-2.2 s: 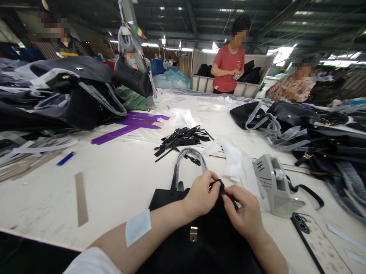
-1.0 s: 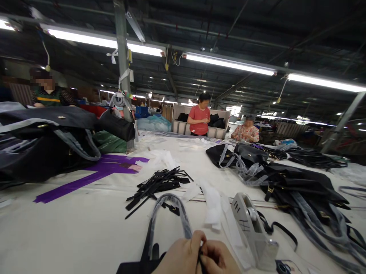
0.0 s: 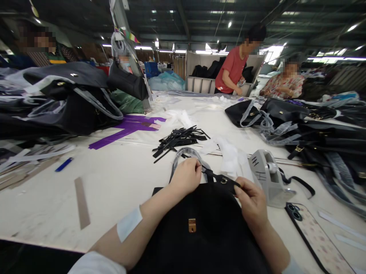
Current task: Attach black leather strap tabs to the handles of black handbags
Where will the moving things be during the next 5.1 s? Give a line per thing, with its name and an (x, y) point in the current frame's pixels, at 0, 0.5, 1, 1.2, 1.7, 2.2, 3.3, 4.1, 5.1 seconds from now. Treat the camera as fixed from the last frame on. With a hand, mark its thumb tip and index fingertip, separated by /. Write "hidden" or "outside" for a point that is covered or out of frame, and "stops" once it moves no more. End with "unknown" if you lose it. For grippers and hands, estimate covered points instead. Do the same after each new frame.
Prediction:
black leather strap tab with gold fitting: (224, 181) (230, 186) (240, 198) (249, 193) (231, 195) (210, 192) hidden hidden (229, 181)
white translucent protective sleeve strip: hidden hidden hidden hidden hidden hidden (229, 172) (194, 185) (188, 195)
left hand: (201, 169)/(202, 171) (212, 187)/(216, 179) (213, 183)/(217, 182) (219, 186)/(220, 182) (213, 184)/(213, 183) (216, 196)/(218, 185) (221, 176)/(220, 174) (189, 151)/(192, 154) (207, 163)/(198, 166)
right hand: (235, 186)/(238, 195) (242, 186)/(242, 195) (254, 196)/(254, 206) (262, 192)/(262, 203) (247, 204)/(247, 214) (254, 178)/(255, 198) (230, 179)/(228, 179) (198, 206)/(196, 208) (225, 173)/(216, 181)

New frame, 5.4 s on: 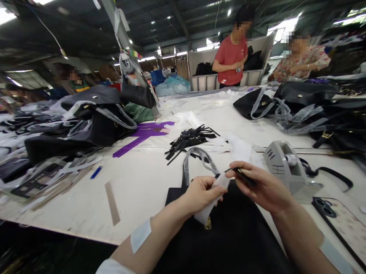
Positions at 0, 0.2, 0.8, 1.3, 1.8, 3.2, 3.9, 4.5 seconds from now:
black leather strap tab with gold fitting: (243, 177) (235, 170) (227, 172) (224, 172) (224, 171) (217, 182) (217, 182) (218, 179)
white translucent protective sleeve strip: (212, 199) (214, 203) (203, 223) (203, 223) (203, 224) (205, 234) (192, 237) (195, 238)
left hand: (228, 189)/(222, 196) (230, 196)/(225, 201) (225, 190)/(227, 196) (224, 190)/(227, 199) (220, 183)/(226, 196) (222, 189)/(220, 203) (218, 188)/(209, 203) (216, 187)/(212, 203)
right hand: (243, 171)/(232, 166) (238, 164)/(229, 158) (231, 165)/(223, 158) (228, 168)/(221, 158) (228, 168)/(222, 159) (221, 178)/(217, 178) (222, 184)/(214, 172) (217, 184)/(220, 183)

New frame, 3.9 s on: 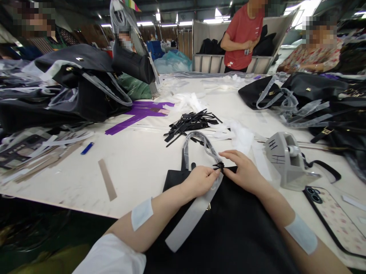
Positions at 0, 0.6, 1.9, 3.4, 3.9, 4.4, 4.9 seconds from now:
white translucent protective sleeve strip: (193, 215) (196, 215) (199, 216) (192, 203) (190, 199) (188, 196) (188, 194)
left hand: (221, 172)/(211, 185) (220, 171)/(214, 186) (213, 171)/(210, 177) (215, 159)/(215, 175) unknown
right hand: (225, 168)/(218, 157) (220, 168)/(222, 167) (222, 166)/(225, 168) (220, 166)/(217, 168) unknown

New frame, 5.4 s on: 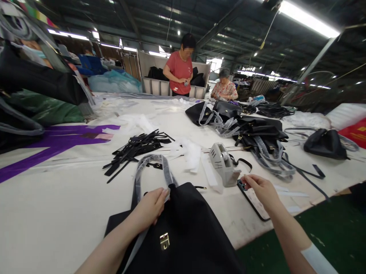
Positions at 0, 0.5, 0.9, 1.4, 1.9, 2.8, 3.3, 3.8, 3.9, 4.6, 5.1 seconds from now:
white translucent protective sleeve strip: (139, 242) (136, 247) (135, 260) (138, 258) (142, 255) (148, 251) (149, 271) outside outside (153, 267) (146, 272)
left hand: (170, 190)/(165, 203) (170, 190)/(170, 201) (169, 191)/(172, 201) (168, 196)/(171, 203) (170, 190)/(172, 203) (170, 189)/(172, 203) (178, 198)/(180, 211) (174, 198)/(174, 208) (174, 201)/(173, 207) (172, 207)/(175, 204) (171, 199)/(171, 201)
right hand: (244, 176)/(242, 180) (240, 182)/(240, 186) (210, 179)/(210, 180) (167, 192)/(171, 197) (169, 196)/(173, 201) (172, 203)/(175, 206) (174, 209)/(178, 214) (176, 195)/(179, 206) (180, 188)/(180, 205) (177, 190)/(179, 206) (175, 199)/(177, 206)

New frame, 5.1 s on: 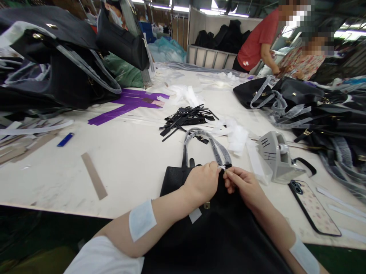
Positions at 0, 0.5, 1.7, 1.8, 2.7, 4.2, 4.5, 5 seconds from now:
white translucent protective sleeve strip: (195, 213) (192, 213) (192, 213) (193, 213) (194, 214) (190, 207) (192, 204) (194, 198)
left hand: (220, 170)/(216, 172) (219, 170)/(223, 179) (220, 171)/(219, 174) (221, 173)/(221, 175) (224, 174)/(228, 181) (218, 168)/(218, 170) (217, 162)/(215, 170) (221, 164)/(216, 171)
right hand: (226, 171)/(224, 178) (221, 173)/(220, 181) (226, 176)/(223, 180) (226, 176)/(223, 181) (222, 175)/(219, 180) (296, 164)/(297, 159) (300, 162)/(292, 166) (301, 176)/(298, 181)

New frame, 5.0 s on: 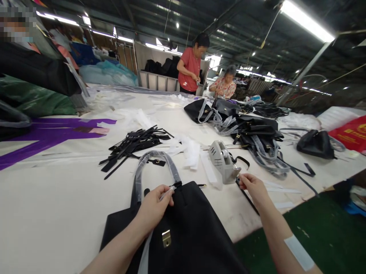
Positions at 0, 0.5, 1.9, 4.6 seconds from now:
white translucent protective sleeve strip: (147, 247) (145, 269) (154, 273) hidden
left hand: (174, 189)/(173, 197) (171, 194)/(174, 195) (174, 196)/(181, 194) unknown
right hand: (238, 174)/(239, 178) (200, 178)/(200, 180) (173, 201)/(179, 209) unknown

